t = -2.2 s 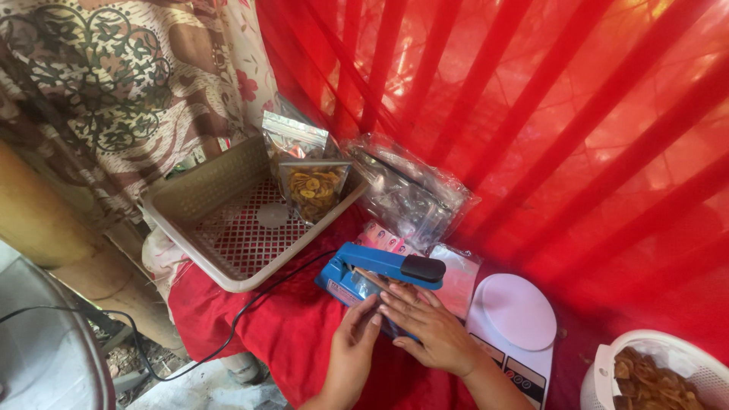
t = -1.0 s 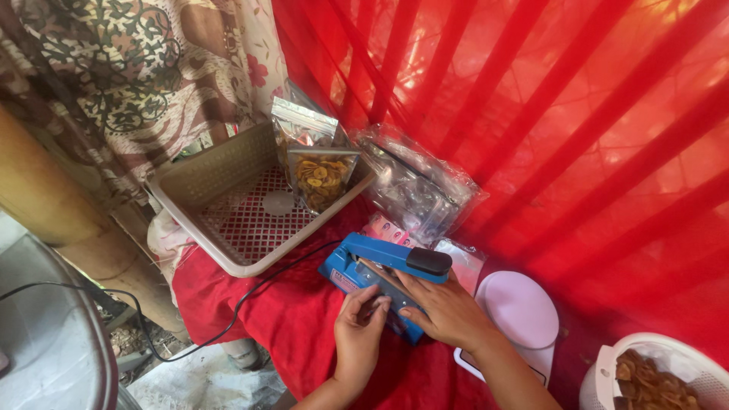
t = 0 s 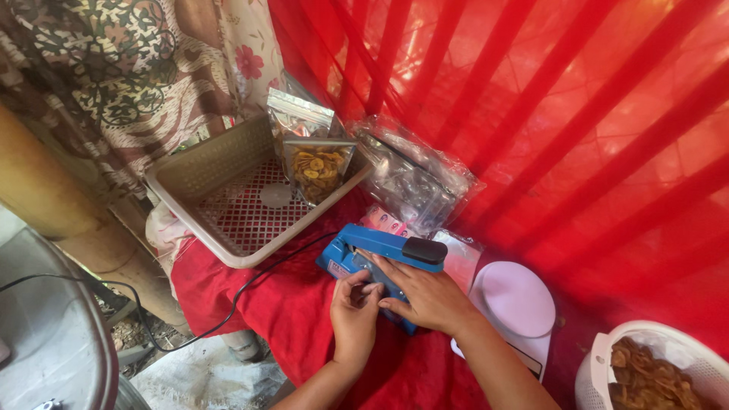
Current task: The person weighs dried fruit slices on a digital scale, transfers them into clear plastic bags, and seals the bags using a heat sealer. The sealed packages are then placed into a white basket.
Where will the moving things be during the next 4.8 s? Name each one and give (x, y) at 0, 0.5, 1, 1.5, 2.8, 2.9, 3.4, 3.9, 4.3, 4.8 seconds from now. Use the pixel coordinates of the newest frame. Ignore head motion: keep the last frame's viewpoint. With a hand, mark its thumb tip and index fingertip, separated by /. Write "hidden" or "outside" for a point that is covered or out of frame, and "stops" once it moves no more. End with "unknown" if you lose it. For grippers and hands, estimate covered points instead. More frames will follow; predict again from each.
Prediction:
small clear bag of dried fruit slices: (377, 271) (378, 272) (382, 270) (381, 270) (389, 254) (389, 255) (390, 254) (392, 256) (388, 267) (387, 264)
left hand: (378, 290)/(368, 275) (379, 291)/(368, 267) (380, 291)/(364, 267) (379, 292)/(362, 268) (370, 285)/(373, 289) (374, 284)/(376, 291) (379, 281)/(380, 294) (382, 279)/(383, 293) (383, 273)/(386, 283) (384, 279)/(390, 290)
right hand: (382, 306)/(378, 254) (375, 303)/(370, 254) (445, 262)/(433, 236) (419, 286)/(416, 256) (420, 296)/(418, 272) (420, 296)/(418, 273) (422, 294)/(421, 272) (423, 292)/(421, 267) (420, 275)/(414, 253) (422, 277)/(414, 253)

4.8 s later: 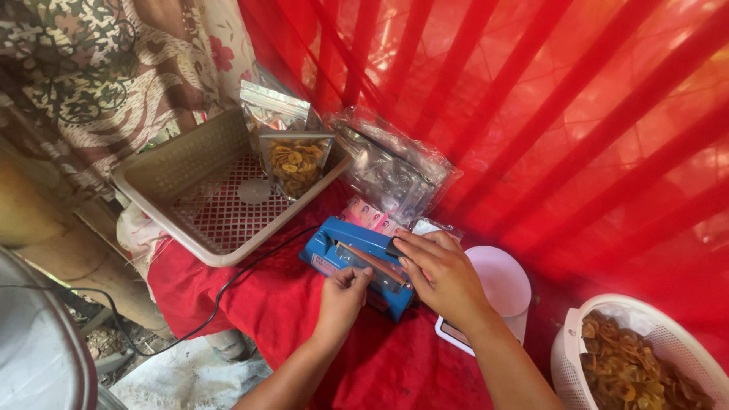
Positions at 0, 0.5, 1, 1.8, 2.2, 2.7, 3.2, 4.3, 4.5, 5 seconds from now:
small clear bag of dried fruit slices: (370, 255) (370, 247) (372, 246) (374, 244) (372, 244) (381, 258) (381, 258) (390, 260) stops
left hand: (368, 270)/(374, 280) (370, 269)/(374, 281) (373, 272)/(373, 284) (381, 275)/(380, 288) (382, 276)/(380, 288) (409, 271)/(409, 284) (500, 299)/(495, 308) (387, 322)/(384, 319) (372, 309)/(370, 307) (375, 295)/(375, 285)
right hand: (404, 264)/(396, 240) (401, 283)/(395, 257) (399, 277)/(398, 258) (401, 275)/(400, 258) (400, 275)/(399, 258) (430, 278)/(443, 229) (463, 313)/(473, 273) (407, 269)/(401, 255) (405, 260)/(401, 242) (405, 253)/(398, 260)

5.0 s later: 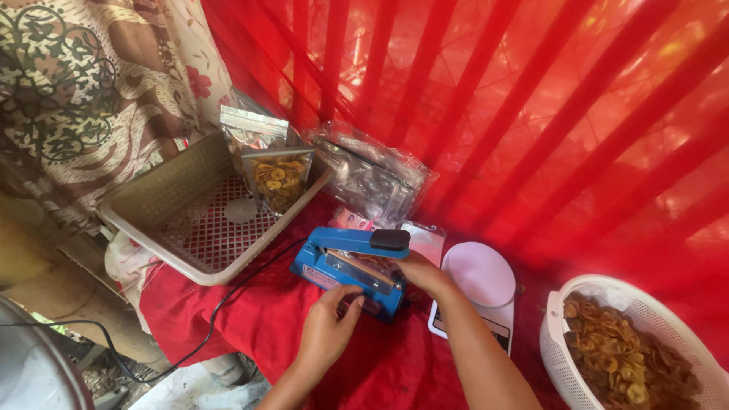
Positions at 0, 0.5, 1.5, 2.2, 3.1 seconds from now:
small clear bag of dried fruit slices: (376, 263) (376, 262) (486, 289) (475, 286) (488, 277)
left hand: (361, 301)/(360, 291) (352, 292)/(350, 277) (477, 272)/(477, 272) (464, 257)/(471, 263) (474, 263)/(479, 258)
right hand: (391, 256)/(385, 264) (378, 230)/(369, 224) (511, 284)/(493, 282) (504, 264)/(494, 262) (487, 270)/(484, 258)

